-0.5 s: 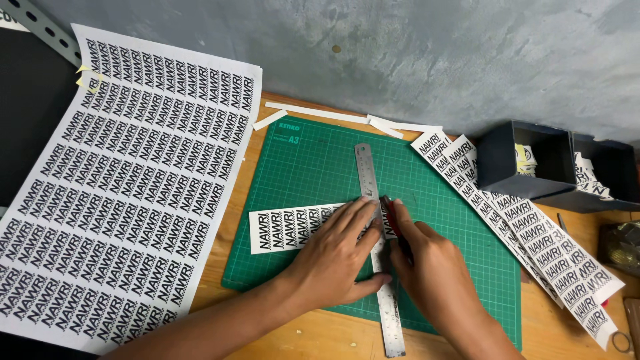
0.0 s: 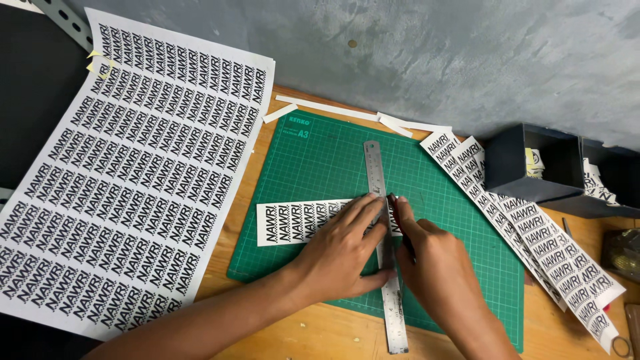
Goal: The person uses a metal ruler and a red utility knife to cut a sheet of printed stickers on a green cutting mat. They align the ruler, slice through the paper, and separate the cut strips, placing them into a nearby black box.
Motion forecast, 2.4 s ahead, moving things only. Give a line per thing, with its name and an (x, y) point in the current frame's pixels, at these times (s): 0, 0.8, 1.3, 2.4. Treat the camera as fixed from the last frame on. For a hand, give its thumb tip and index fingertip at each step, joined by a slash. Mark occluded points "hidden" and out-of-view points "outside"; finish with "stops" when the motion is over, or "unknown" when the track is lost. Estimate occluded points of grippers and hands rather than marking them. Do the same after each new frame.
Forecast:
red utility knife: (399, 222) (401, 262) (436, 242) (440, 242)
single NAWRI sticker: hidden (396, 216) (396, 216) (422, 206)
left hand: (395, 273)/(386, 221) (396, 271)/(386, 224) (399, 273)/(391, 219) (408, 279)/(411, 210)
right hand: (408, 247)/(397, 198) (405, 288)/(407, 241) (448, 268)/(437, 222) (439, 268)/(423, 222)

